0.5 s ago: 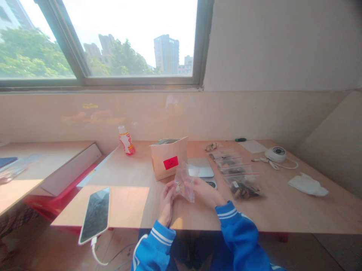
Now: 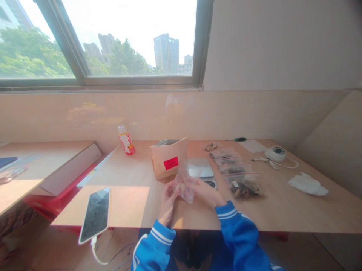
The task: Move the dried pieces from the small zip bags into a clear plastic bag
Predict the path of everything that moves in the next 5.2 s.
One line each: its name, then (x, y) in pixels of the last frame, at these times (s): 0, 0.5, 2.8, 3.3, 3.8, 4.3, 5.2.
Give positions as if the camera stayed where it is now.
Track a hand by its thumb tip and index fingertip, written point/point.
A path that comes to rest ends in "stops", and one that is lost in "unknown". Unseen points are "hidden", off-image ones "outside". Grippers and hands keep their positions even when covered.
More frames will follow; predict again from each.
clear zip bag: (185, 185) (188, 186) hidden (183, 187) (184, 185) (192, 185) (198, 201)
small pale dried piece: (182, 187) hidden (170, 140) hidden hidden hidden hidden
right hand: (184, 182)/(179, 183) (184, 189)/(182, 186) (171, 142)/(166, 138) (172, 149)/(166, 148) (196, 155)/(195, 143) (197, 177)/(199, 174) (204, 179)/(198, 185)

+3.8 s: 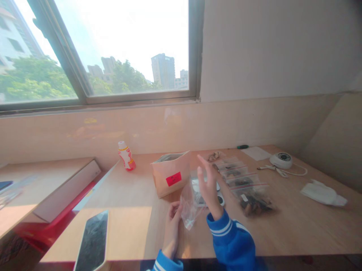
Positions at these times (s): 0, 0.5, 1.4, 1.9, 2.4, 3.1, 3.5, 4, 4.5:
clear zip bag: (189, 205) (197, 203) (204, 222) (203, 221) (141, 227) (152, 222) stops
clear zip bag with dried pieces: (255, 202) (255, 202) (255, 202) (255, 202) (271, 207) (219, 196) (206, 211) (198, 214) (201, 213)
left hand: (182, 206)/(183, 205) (187, 210)/(185, 205) (187, 192)/(190, 193) (203, 221)/(196, 213) (140, 225)/(129, 215) (184, 200)/(187, 197) (199, 207)/(199, 208) (202, 210)/(203, 219) (207, 216)/(208, 224)
right hand: (200, 169)/(197, 157) (202, 193)/(204, 189) (211, 196)/(204, 202) (230, 197)/(225, 192) (263, 211)/(258, 200) (236, 209)/(225, 204) (225, 217)/(213, 215) (208, 217)/(203, 213) (213, 208)/(208, 209)

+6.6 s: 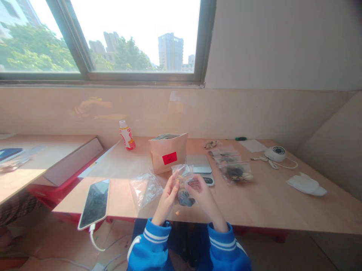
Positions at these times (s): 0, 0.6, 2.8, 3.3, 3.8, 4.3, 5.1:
clear zip bag with dried pieces: (184, 185) (184, 183) (150, 174) (155, 174) (163, 172) (170, 173) (169, 173)
small brown dried piece: hidden hidden (175, 176) (165, 138) hidden hidden hidden
left hand: (179, 183)/(179, 171) (180, 180)/(182, 176) (151, 180)/(147, 171) (155, 181)/(152, 171) (163, 183)/(159, 167) (167, 183)/(164, 169) (164, 178)/(165, 171)
right hand: (185, 184)/(188, 180) (190, 182)/(189, 175) (174, 177)/(170, 178) (163, 139)/(164, 138) (170, 162)/(162, 162) (172, 168)/(174, 167) (171, 176)/(168, 174)

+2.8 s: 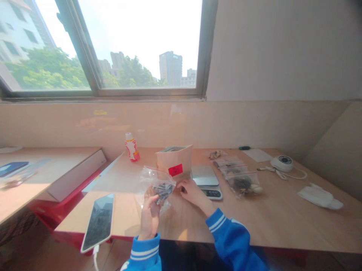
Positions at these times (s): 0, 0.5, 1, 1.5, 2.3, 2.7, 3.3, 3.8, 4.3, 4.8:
clear zip bag with dried pieces: (158, 187) (163, 187) (172, 186) (179, 187) (177, 187) (174, 187) (167, 186) (164, 186) stops
small brown dried piece: (182, 189) (173, 150) hidden hidden hidden hidden hidden hidden hidden hidden
large dark dried slice: hidden hidden hidden hidden (184, 196) (182, 196) (183, 180) (181, 155) (174, 152) (177, 154)
left hand: (159, 195)/(155, 184) (163, 195)/(160, 185) (171, 197)/(166, 180) (176, 197)/(172, 182) (172, 193)/(173, 184) (171, 193)/(170, 185) (163, 191)/(161, 185) (159, 192)/(159, 187) stops
right hand: (181, 190)/(177, 191) (170, 152)/(172, 150) (179, 176)/(171, 176) (181, 182)/(182, 180) (180, 190)/(176, 188) (179, 192)/(177, 189) (182, 176)/(180, 175) (184, 150)/(183, 149) (175, 147)/(174, 149) (174, 147)/(173, 149)

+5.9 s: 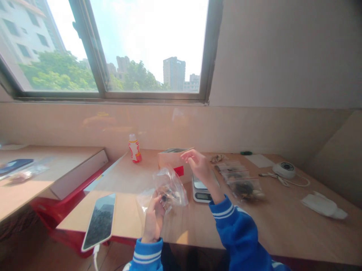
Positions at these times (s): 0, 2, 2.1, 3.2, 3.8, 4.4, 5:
clear zip bag with dried pieces: (170, 189) (175, 183) (175, 182) (160, 181) (163, 183) (165, 181) (173, 181)
small bunch of dried pieces: hidden (178, 182) (177, 181) (171, 153) (177, 154) hidden hidden
thin brown dried strip: hidden hidden hidden (156, 191) (158, 191) (161, 192) (169, 190)
left hand: (162, 194)/(164, 185) (171, 196)/(166, 184) (171, 196)/(168, 185) (159, 197)/(155, 189) (162, 196)/(158, 189) (165, 196)/(161, 187) (172, 197)/(167, 185)
right hand: (189, 158)/(182, 158) (176, 188)/(174, 184) (176, 187)/(174, 184) (174, 155)/(171, 156) (175, 155)/(178, 149) (185, 157)/(182, 152) (176, 189)/(172, 186)

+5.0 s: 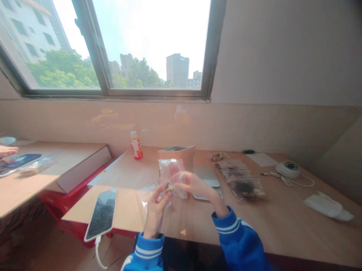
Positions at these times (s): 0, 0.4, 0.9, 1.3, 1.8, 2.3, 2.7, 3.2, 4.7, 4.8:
clear zip bag with dried pieces: (173, 178) (177, 180) (180, 179) (180, 180) (169, 183) (151, 187) (156, 188) (177, 187) (197, 213) (199, 213)
thin brown dried strip: (169, 186) (173, 187) (173, 186) (174, 186) (183, 182) (179, 143) hidden hidden hidden hidden
left hand: (171, 193)/(167, 182) (170, 193)/(166, 187) (171, 192)/(168, 185) (170, 192)/(169, 187) (161, 192)/(156, 189) (149, 197)/(145, 193) (156, 198)/(152, 194) (182, 199)/(177, 188) (190, 196)/(191, 199) (189, 196)/(191, 199)
right hand: (175, 185)/(171, 182) (176, 185)/(172, 186) (175, 186)/(171, 184) (176, 187)/(175, 183) (183, 185)/(181, 181) (180, 146)/(178, 143) (183, 152)/(176, 145) (188, 187)/(186, 183) (207, 193)/(205, 194) (210, 192)/(207, 193)

